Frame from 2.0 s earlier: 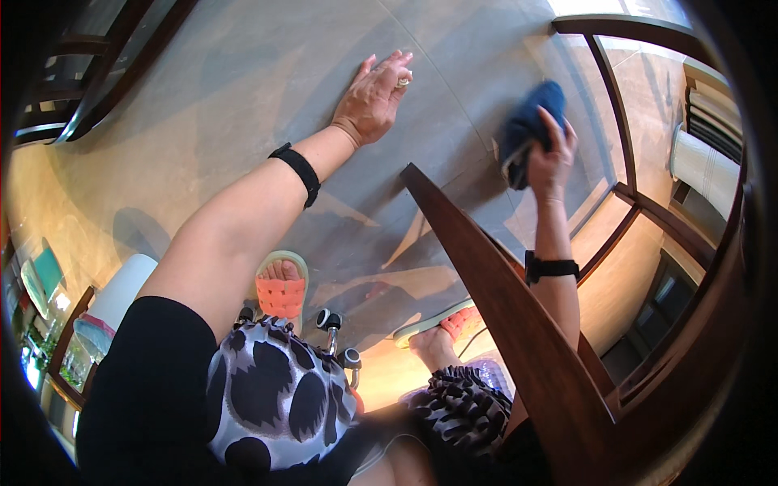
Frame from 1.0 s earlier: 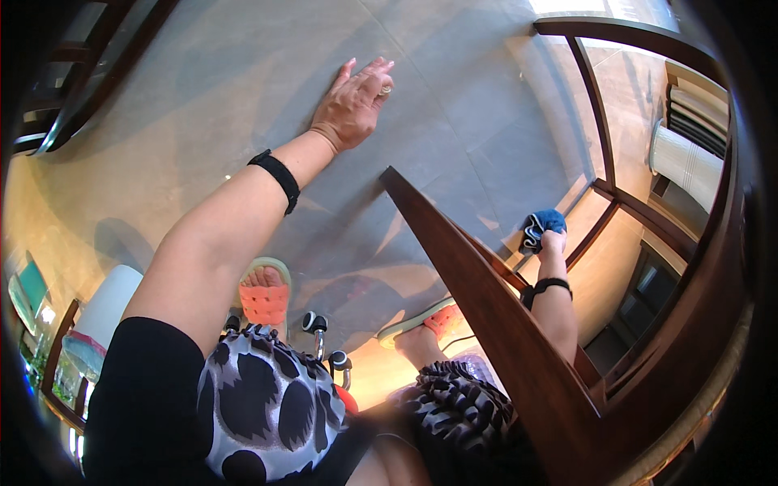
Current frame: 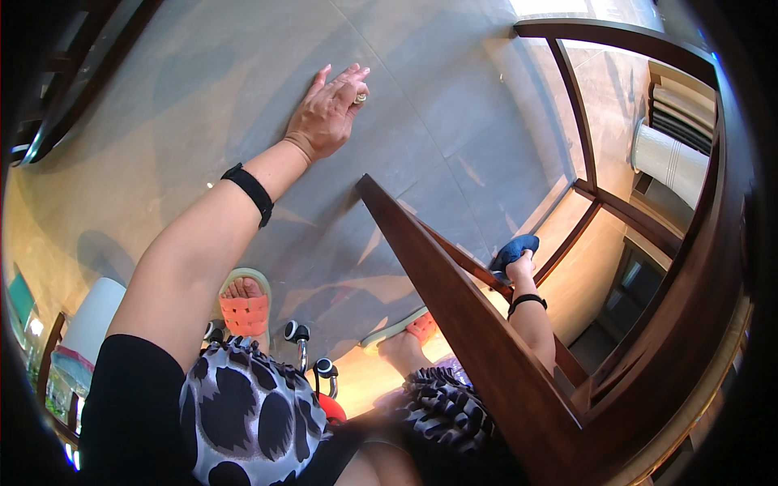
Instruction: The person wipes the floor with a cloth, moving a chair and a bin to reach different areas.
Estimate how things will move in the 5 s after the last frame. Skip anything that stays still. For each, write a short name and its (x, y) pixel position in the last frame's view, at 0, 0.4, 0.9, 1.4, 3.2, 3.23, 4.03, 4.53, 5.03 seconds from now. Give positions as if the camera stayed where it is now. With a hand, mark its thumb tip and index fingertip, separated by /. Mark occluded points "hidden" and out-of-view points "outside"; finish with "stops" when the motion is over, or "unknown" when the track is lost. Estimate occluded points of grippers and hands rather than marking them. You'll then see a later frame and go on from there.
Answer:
blue cleaning cloth: (514, 255) (494, 200) (498, 214) (501, 227) (354, 230) (357, 230) (438, 256) (443, 269) (492, 336)
wooden chair with embroidered cushion: (644, 346) (644, 346) (644, 346) (644, 346) (644, 346) (644, 346) (644, 346) (644, 346) (628, 324)
crumpled paper scrap: (360, 97) (352, 96) (345, 70) (325, 162) (279, 219) (284, 218) (337, 245) (360, 215) hidden
left hand: (357, 99)/(362, 89) (349, 99)/(356, 90) (346, 73)/(349, 68) (323, 168)/(328, 162) (292, 220)/(296, 210) (296, 221)/(300, 210) (337, 252)/(343, 243) (390, 240)/(363, 202) (355, 185)/(348, 128)
right hand: (510, 267)/(519, 252) (497, 225)/(503, 203) (478, 216)/(486, 192) (473, 235)/(493, 203) (328, 237)/(321, 201) (336, 231)/(332, 195) (422, 244)/(440, 219) (446, 266)/(463, 252) (526, 312)/(549, 321)

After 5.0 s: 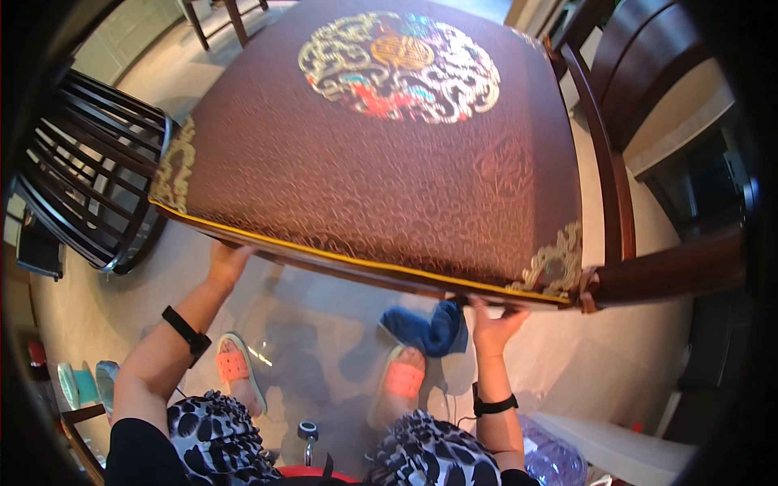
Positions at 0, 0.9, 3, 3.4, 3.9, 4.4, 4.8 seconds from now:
blue cleaning cloth: (428, 327) (428, 327) (471, 298) (311, 300) (416, 291) (346, 318) (481, 306)
wooden chair with embroidered cushion: (389, 170) (443, 116) (484, 152) stops
left hand: (252, 243)/(245, 223) (307, 153)/(302, 152) (266, 313)/(258, 306) (275, 340)/(261, 303) (268, 355)/(252, 316) (277, 343)/(267, 305) (284, 339)/(279, 303)
right hand: (475, 299)/(515, 291) (543, 170)/(569, 168) (474, 293)/(482, 278) (325, 329)/(307, 313) (431, 302)/(430, 280) (344, 351)/(328, 330) (474, 327)/(478, 304)

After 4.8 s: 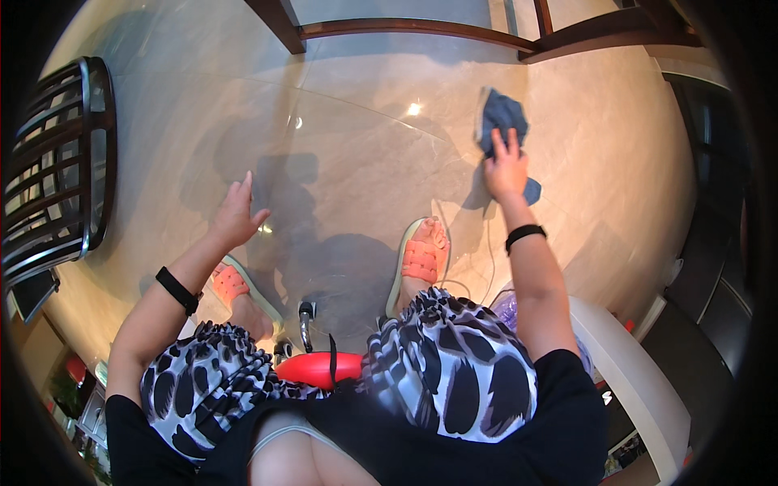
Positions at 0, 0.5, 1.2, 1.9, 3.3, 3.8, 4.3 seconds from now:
blue cleaning cloth: (504, 140) (376, 187) (386, 97) (529, 138) (595, 249) (615, 259) (590, 257)
left hand: (263, 213)/(246, 173) (287, 169)/(283, 120) (338, 179)/(306, 121) (334, 184)/(304, 125) (309, 168)/(291, 119) (92, 64)/(81, 42) (84, 231)/(74, 214)
right hand: (491, 161)/(495, 132) (372, 217)/(351, 203) (358, 130)/(342, 101) (514, 144)/(527, 127) (623, 232)/(631, 221) (650, 251)/(657, 239) (629, 226)/(631, 210)

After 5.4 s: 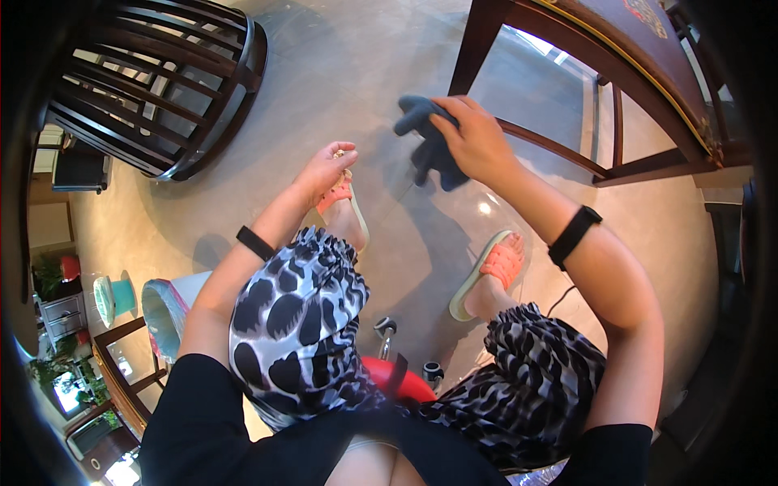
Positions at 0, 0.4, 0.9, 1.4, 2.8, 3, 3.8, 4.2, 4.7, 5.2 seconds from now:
blue cleaning cloth: (434, 143) (353, 91) (359, 111) (274, 121) (405, 138) (404, 109) (309, 160) (320, 124) (304, 82) (291, 90)
crumpled paper scrap: (339, 154) (330, 156) (428, 165) (433, 185) (430, 224) (435, 228) (430, 228) (436, 232) (441, 226) (433, 222)
left hand: (354, 154)/(356, 151) (317, 128)/(333, 136) (391, 144)/(371, 108) (296, 121)/(278, 107) (389, 176)/(414, 158) (392, 135)/(414, 117) (311, 193)/(319, 162) (335, 155)/(336, 125) (316, 101)/(317, 80) (299, 114)/(299, 86)
right hand: (436, 118)/(435, 105) (339, 131)/(346, 109) (433, 162)/(429, 172) (440, 181)/(434, 196) (440, 213)/(432, 237) (441, 217)/(434, 242) (436, 220)/(431, 244) (443, 222)/(437, 245) (447, 218)/(440, 240) (440, 216)/(435, 238)

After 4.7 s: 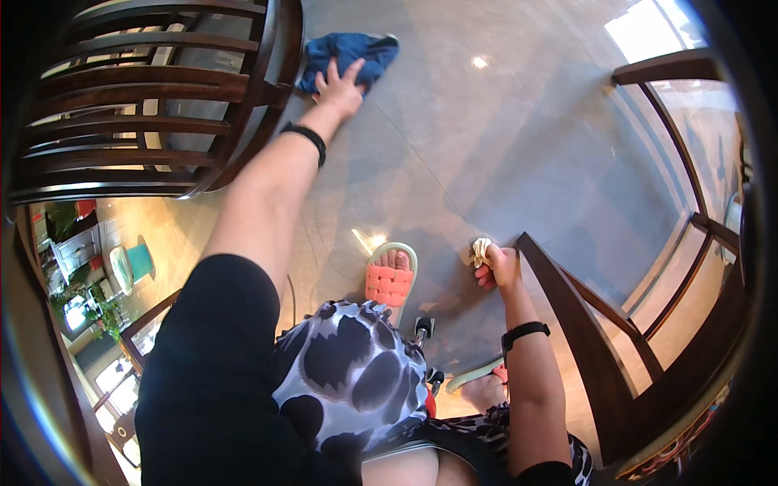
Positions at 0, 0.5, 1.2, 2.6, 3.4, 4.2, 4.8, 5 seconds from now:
blue cleaning cloth: (346, 62) (331, 75) (334, 70) (538, 193) (532, 193) (608, 217) (585, 196) (545, 199)
crumpled paper scrap: (481, 250) (476, 245) (479, 249) (474, 248) (472, 190) hidden hidden hidden
left hand: (363, 88)/(362, 61) (344, 105)/(341, 70) (352, 109)/(343, 71) (520, 227)/(545, 209) (471, 182)/(474, 183) (478, 179)/(483, 173) stops
right hand: (488, 245)/(478, 263) (483, 242)/(474, 259) (486, 243)/(476, 261) (483, 241)/(473, 255) (522, 298)/(522, 287) (593, 207)/(626, 187) (562, 194)/(589, 167) (529, 214)/(532, 181)

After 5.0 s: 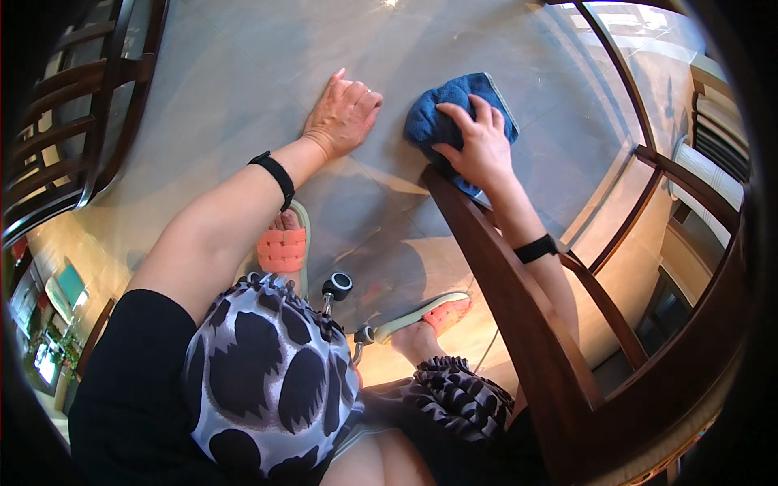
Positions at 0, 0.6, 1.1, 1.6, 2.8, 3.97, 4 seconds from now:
blue cleaning cloth: (459, 125) (435, 126) (480, 98) (574, 100) (521, 57) (462, 57) (467, 55)
right hand: (442, 145)/(442, 106) (428, 152)/(419, 138) (459, 125)/(452, 92) (566, 112)/(572, 85) (511, 59)/(507, 40) (467, 74)/(448, 50) (464, 72)/(443, 47)

